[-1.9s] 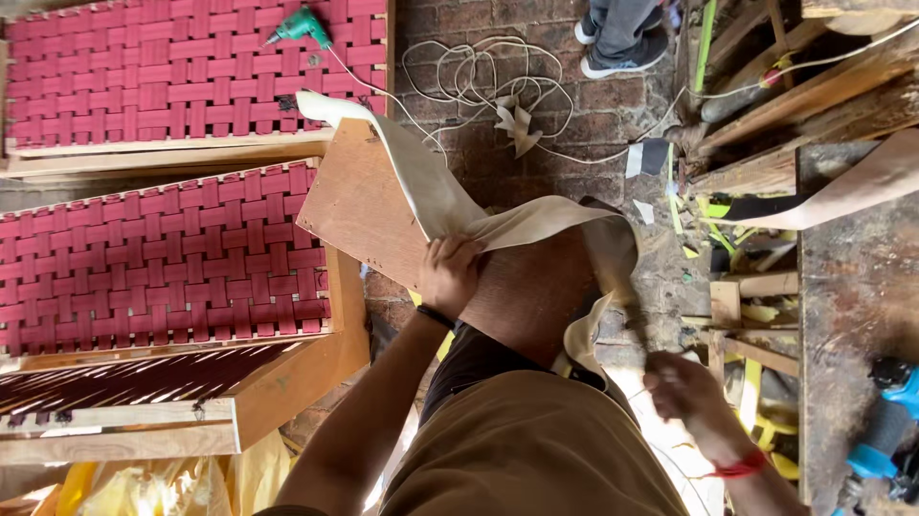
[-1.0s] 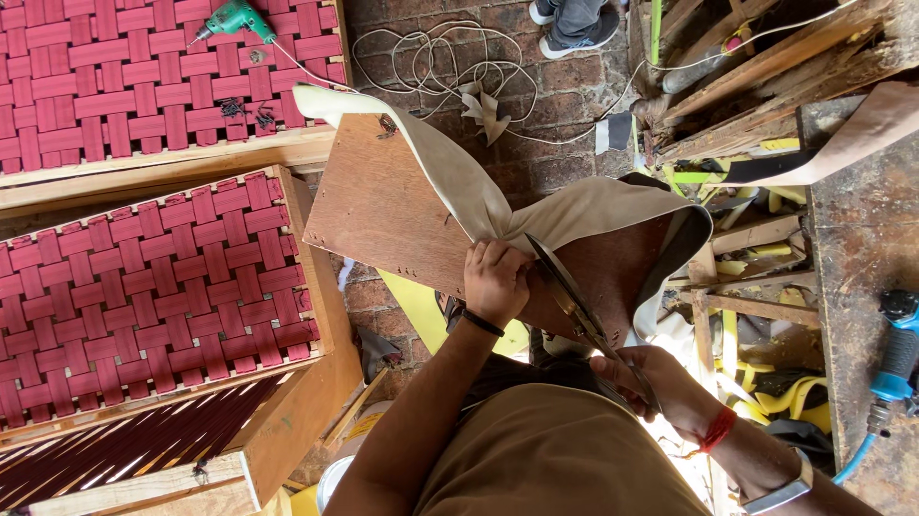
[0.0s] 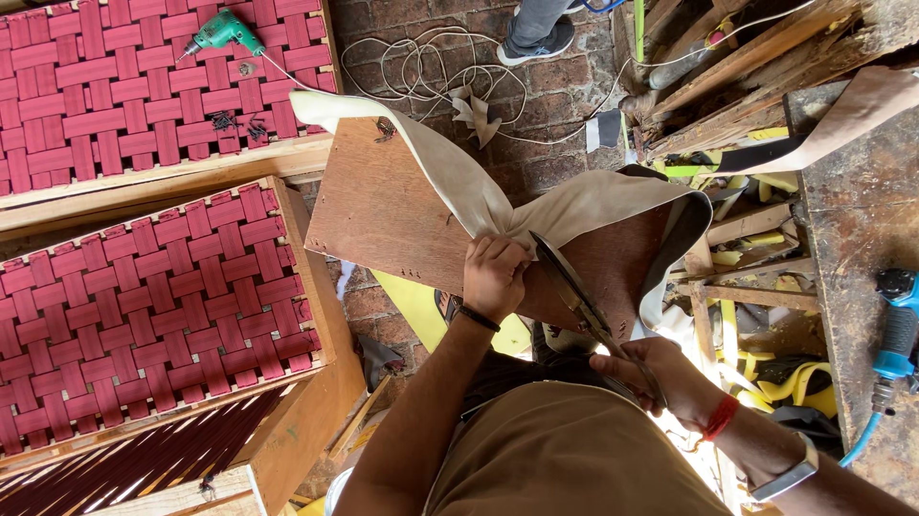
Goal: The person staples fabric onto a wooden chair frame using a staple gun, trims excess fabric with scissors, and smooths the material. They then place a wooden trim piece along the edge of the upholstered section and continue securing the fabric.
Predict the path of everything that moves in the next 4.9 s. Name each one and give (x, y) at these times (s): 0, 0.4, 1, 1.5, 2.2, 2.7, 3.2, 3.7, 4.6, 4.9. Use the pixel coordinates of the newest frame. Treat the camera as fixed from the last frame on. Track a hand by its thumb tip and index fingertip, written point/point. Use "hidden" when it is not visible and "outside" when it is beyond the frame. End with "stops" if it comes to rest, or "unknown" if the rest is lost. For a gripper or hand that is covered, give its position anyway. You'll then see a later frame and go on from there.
wooden chair frame: (484, 241) (483, 242) (483, 246) (487, 246) (489, 251) (487, 245) (488, 235) (503, 236) (499, 238) (471, 188)
cream upholstery fabric: (503, 219) (501, 221) (505, 221) (507, 224) (503, 226) (497, 218) (496, 203) (494, 199) (511, 214) (484, 164)
large metal scissors: (592, 315) (591, 327) (584, 320) (583, 327) (570, 329) (744, 281) outside (904, 195) stops
left hand: (524, 256)/(525, 259) (525, 256)/(525, 264) (526, 262)/(521, 265) (528, 264)/(520, 267) (519, 265)/(514, 271) (510, 259)/(511, 258) (502, 266)/(506, 260) (449, 266)/(450, 251) (381, 112)/(358, 96) (319, 83)/(311, 91)
right hand: (597, 361)/(618, 387) (598, 371)/(606, 396) (589, 357)/(603, 384) (582, 365)/(589, 391) (573, 362)/(574, 385) (709, 315)/(709, 342) (871, 204)/(855, 210) (721, 204)/(721, 195) (615, 302)/(655, 309) (610, 222)/(667, 202)

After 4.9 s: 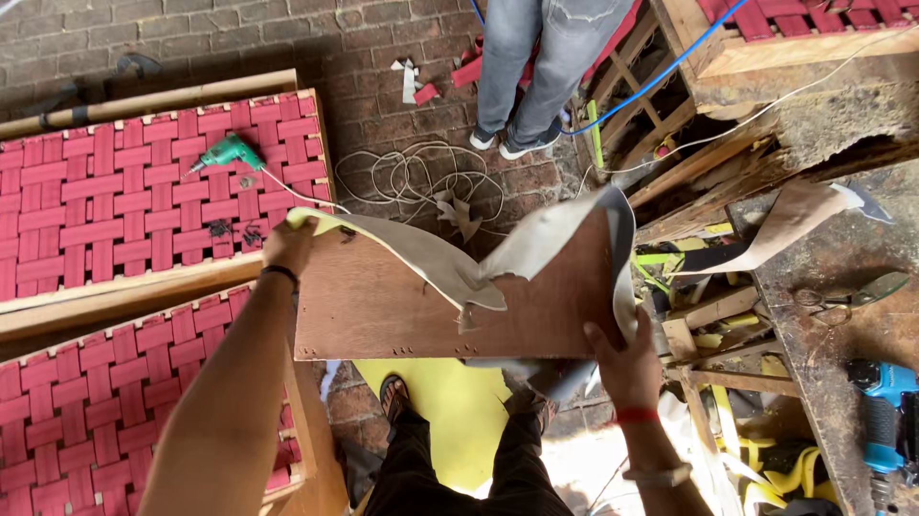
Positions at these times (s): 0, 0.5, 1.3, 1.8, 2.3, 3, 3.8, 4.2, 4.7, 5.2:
wooden chair frame: (459, 301) (543, 321) (557, 328) (548, 329) (545, 324) (556, 330) (550, 334) (551, 331) (563, 327) (547, 342)
cream upholstery fabric: (471, 280) (554, 299) (557, 300) (556, 299) (553, 301) (557, 302) (552, 306) (554, 305) (563, 303) (550, 315)
small yellow foam scrap: hidden hidden hidden hidden hidden hidden hidden (418, 364) (431, 395) (530, 359)
left hand: (322, 213)/(314, 218) (370, 361)/(369, 363) (401, 411)/(410, 399) (384, 396)/(391, 390) (390, 387)/(399, 390) (385, 370)/(387, 367) (393, 384)/(392, 378) (386, 365)/(386, 358) (383, 338)/(386, 337) (420, 374)/(415, 343)
right hand: (591, 331)/(642, 310) (663, 261)/(692, 231) (403, 416)/(422, 428) (388, 409)/(411, 422) (394, 409)/(403, 416) (417, 390)/(418, 403) (405, 385)/(409, 404) (414, 379)/(420, 394) (431, 406)/(435, 418) (530, 368)/(519, 354)

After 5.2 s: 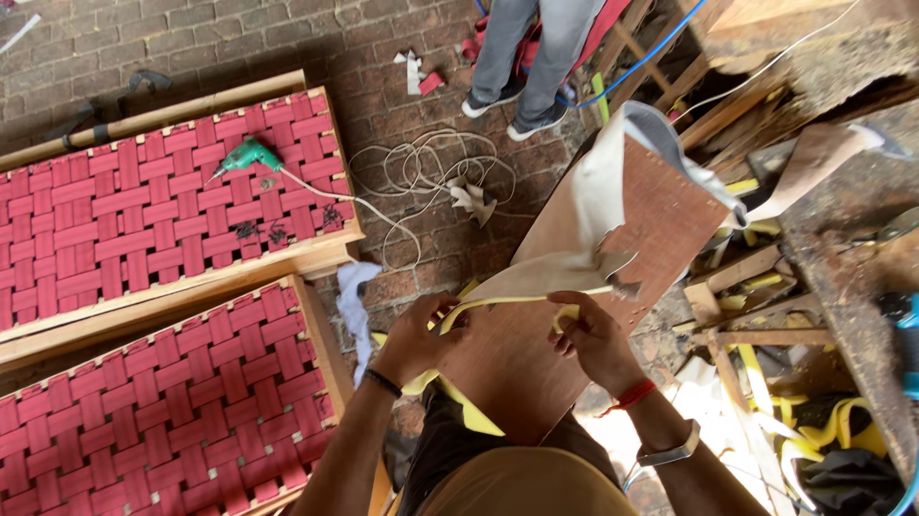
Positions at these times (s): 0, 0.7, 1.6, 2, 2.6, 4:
wooden chair frame: (582, 294) (576, 263) (587, 276) (561, 308) (531, 298) (582, 290)
cream upholstery fabric: (582, 268) (579, 246) (577, 256) (552, 272) (525, 258) (569, 259)
blue pneumatic staple gun: (905, 337) (905, 337) (905, 337) (905, 337) (908, 326) (492, 368)
small yellow foam scrap: (564, 315) (453, 260) hidden hidden hidden hidden
left hand: (461, 335)/(452, 308) (439, 368)/(436, 370) (497, 319)/(484, 274) (498, 347)/(472, 291) (408, 377)/(416, 347) (477, 384)/(485, 375)
right hand: (566, 322)/(554, 311) (454, 325)/(469, 354) (464, 357)/(472, 377) (744, 344)/(749, 343) (835, 332)/(902, 332) (526, 368)/(538, 364)

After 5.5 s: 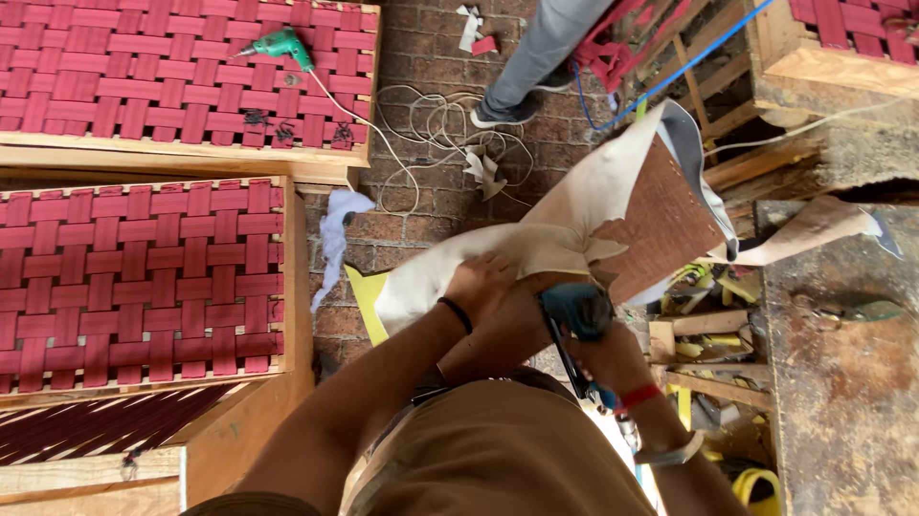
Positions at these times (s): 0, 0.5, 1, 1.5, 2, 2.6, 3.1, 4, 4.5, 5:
wooden chair frame: (574, 272) (568, 265) (562, 260) (567, 267) (569, 277) (559, 261) (565, 258) (570, 276) (576, 273) (564, 270)
cream upholstery fabric: (567, 236) (547, 237) (558, 219) (564, 229) (568, 236) (558, 227) (560, 231) (566, 241) (571, 238) (559, 231)
blue pneumatic staple gun: (579, 322) (588, 265) (546, 269) (552, 283) (505, 283) (494, 277) (456, 298) (546, 319) (522, 294) (518, 280)
left hand: (506, 292)/(513, 273) (500, 301)/(509, 274) (485, 298)/(494, 274) (480, 311)/(487, 286) (475, 327)/(485, 306) (417, 331)/(431, 304) (398, 332)/(414, 302) (487, 281)/(503, 274) (481, 288)/(495, 276) (457, 262)/(472, 247)
right hand: (566, 338)/(579, 344) (583, 290)/(594, 299) (550, 292)/(570, 300) (551, 302)/(563, 297) (524, 303)/(538, 297) (513, 301)/(526, 295) (480, 320)/(490, 310) (537, 342)/(550, 350) (521, 316)/(532, 319) (522, 307)/(534, 313)

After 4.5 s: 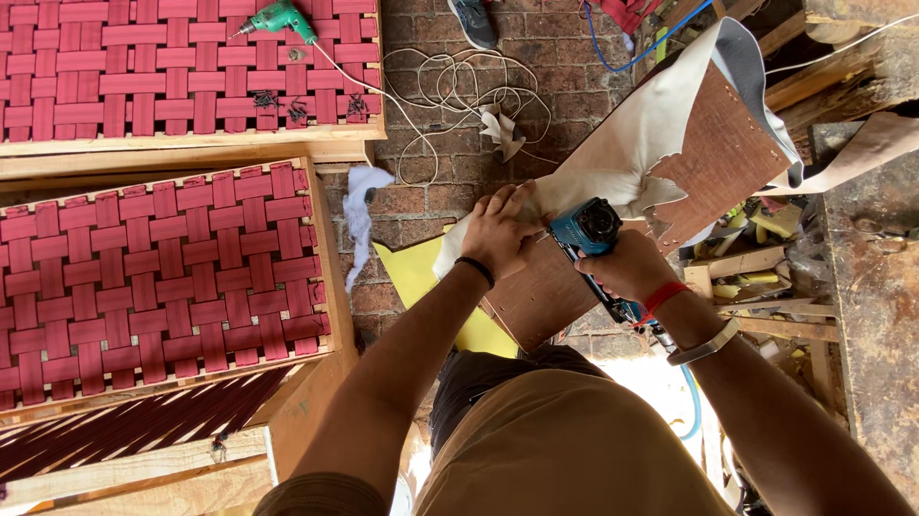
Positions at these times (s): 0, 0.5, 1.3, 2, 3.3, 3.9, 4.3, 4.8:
wooden chair frame: (632, 215) (620, 213) (621, 206) (620, 201) (614, 250) (561, 288) (551, 298) (545, 302)
cream upholstery fabric: (625, 179) (613, 174) (616, 174) (623, 173) (612, 207) (574, 241) (556, 236) (553, 237)
blue pneumatic staple gun: (589, 239) (583, 225) (592, 224) (603, 224) (559, 277) (411, 366) (411, 338) (403, 324)
left hand: (533, 241)/(545, 228) (506, 218)/(521, 201) (474, 218)/(471, 204) (449, 241)/(450, 244) (450, 276)/(505, 267) (435, 296)/(475, 316) (434, 286)/(476, 304) (437, 276)/(481, 297)
right hand: (580, 265)/(590, 267) (580, 255)/(592, 260) (587, 251)/(600, 248) (594, 251)/(604, 255) (556, 304)/(572, 289) (395, 366)/(427, 365) (395, 335)/(415, 337) (385, 318)/(413, 326)

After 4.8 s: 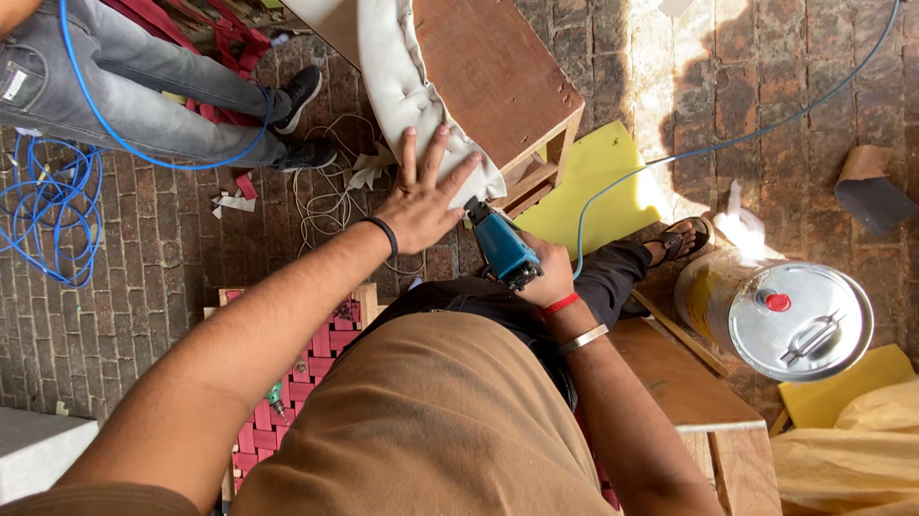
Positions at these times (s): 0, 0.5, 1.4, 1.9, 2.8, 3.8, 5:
wooden chair frame: (474, 72) (473, 84) (417, 5) outside outside outside outside
cream upholstery fabric: (392, 64) (394, 76) outside outside outside outside outside
blue pneumatic staple gun: (504, 247) (498, 257) (642, 170) outside outside outside outside
left hand: (451, 208)/(472, 154) (443, 194)/(470, 154) (467, 117)/(422, 65) (457, 82)/(397, 69) (453, 66)/(405, 68) outside outside
right hand: (496, 267)/(507, 235) (496, 275)/(506, 240) (627, 222)/(627, 200) (752, 41)/(758, 29) outside outside outside

